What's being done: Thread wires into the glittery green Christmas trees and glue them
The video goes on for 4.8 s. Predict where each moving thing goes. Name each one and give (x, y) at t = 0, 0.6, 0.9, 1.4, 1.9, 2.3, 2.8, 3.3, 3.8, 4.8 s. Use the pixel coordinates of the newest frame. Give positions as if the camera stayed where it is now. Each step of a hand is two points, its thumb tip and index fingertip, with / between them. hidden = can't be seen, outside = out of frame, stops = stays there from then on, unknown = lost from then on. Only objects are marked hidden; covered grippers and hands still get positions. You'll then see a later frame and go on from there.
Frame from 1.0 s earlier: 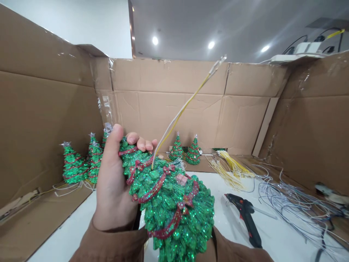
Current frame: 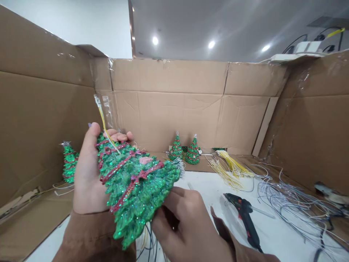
glittery green Christmas tree: (134, 186) (138, 183) (169, 200) (174, 193) (178, 203) (179, 202) (147, 169) (149, 171) (154, 168) (162, 169)
yellow and white LED wire: (104, 125) (148, 245) hidden hidden hidden outside (169, 244) (166, 224) (173, 215) hidden
red thread snips: hidden hidden hidden (194, 240) (196, 237) (197, 237) (198, 236) (196, 245) (212, 175) (183, 168)
left hand: (101, 125)/(107, 140) (120, 125)/(121, 139) (159, 131)/(161, 147) (170, 136)/(173, 153) (170, 135)/(173, 152) (169, 136)/(172, 150) (116, 124)/(131, 141) (110, 126)/(122, 141) (120, 128)/(130, 142) (137, 131)/(152, 146)
right hand: (155, 217)/(157, 227) (192, 234)/(198, 252) (189, 182)/(186, 181) (186, 172)/(187, 183) (186, 174)/(182, 181) (189, 169)/(177, 163) (198, 223)/(204, 222) (206, 253)/(197, 254) (200, 187)/(197, 177) (175, 170)/(170, 168)

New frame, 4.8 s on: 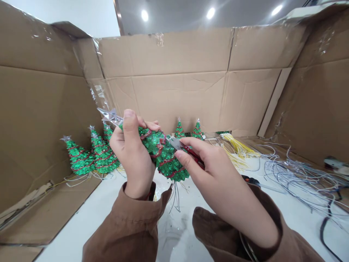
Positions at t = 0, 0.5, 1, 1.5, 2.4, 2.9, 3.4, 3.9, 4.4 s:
glittery green Christmas tree: (162, 153) (163, 153) (164, 155) (172, 176) (172, 177) (164, 175) (177, 181) (184, 192) (188, 201)
yellow and white LED wire: hidden hidden hidden (178, 235) (180, 237) (178, 244) (180, 256) outside outside
red thread snips: (187, 151) (187, 151) (186, 151) (192, 155) (202, 149) (204, 179) (208, 220) hidden hidden
black and orange hot glue gun: (251, 181) (251, 181) (251, 181) (251, 181) (251, 181) (251, 181) (260, 188) (277, 200) (262, 228)
left hand: (127, 110)/(149, 129) (127, 111)/(148, 129) (129, 109)/(148, 127) (151, 106)/(157, 129) (146, 104)/(153, 129) (139, 103)/(146, 128) (156, 113)/(160, 130) (168, 116)/(171, 134) (175, 118)/(179, 137)
right hand: (177, 153)/(172, 152) (177, 153)/(172, 160) (178, 156)/(174, 162) (182, 160)/(185, 172) (194, 152)/(192, 159) unknown

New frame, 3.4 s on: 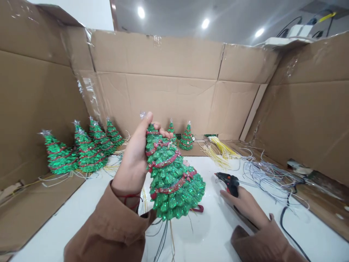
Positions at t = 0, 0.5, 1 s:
glittery green Christmas tree: (171, 177) (177, 186) (181, 193)
yellow and white LED wire: (172, 240) (172, 248) (174, 251)
black and orange hot glue gun: (237, 179) (247, 186) (234, 205)
left hand: (154, 114)/(157, 130) (165, 118)/(167, 134) (172, 120)/(174, 137)

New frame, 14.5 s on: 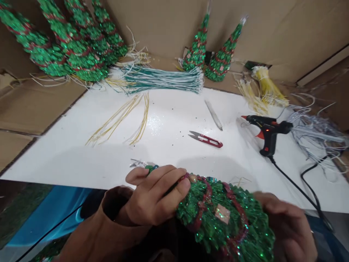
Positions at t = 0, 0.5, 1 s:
glittery green Christmas tree: (215, 211) (225, 144) (188, 129)
left hand: (177, 188)/(186, 186) (187, 108)/(179, 76) (179, 82)/(198, 96)
right hand: (263, 219)/(253, 199) (278, 175)/(232, 157) (208, 118)/(212, 121)

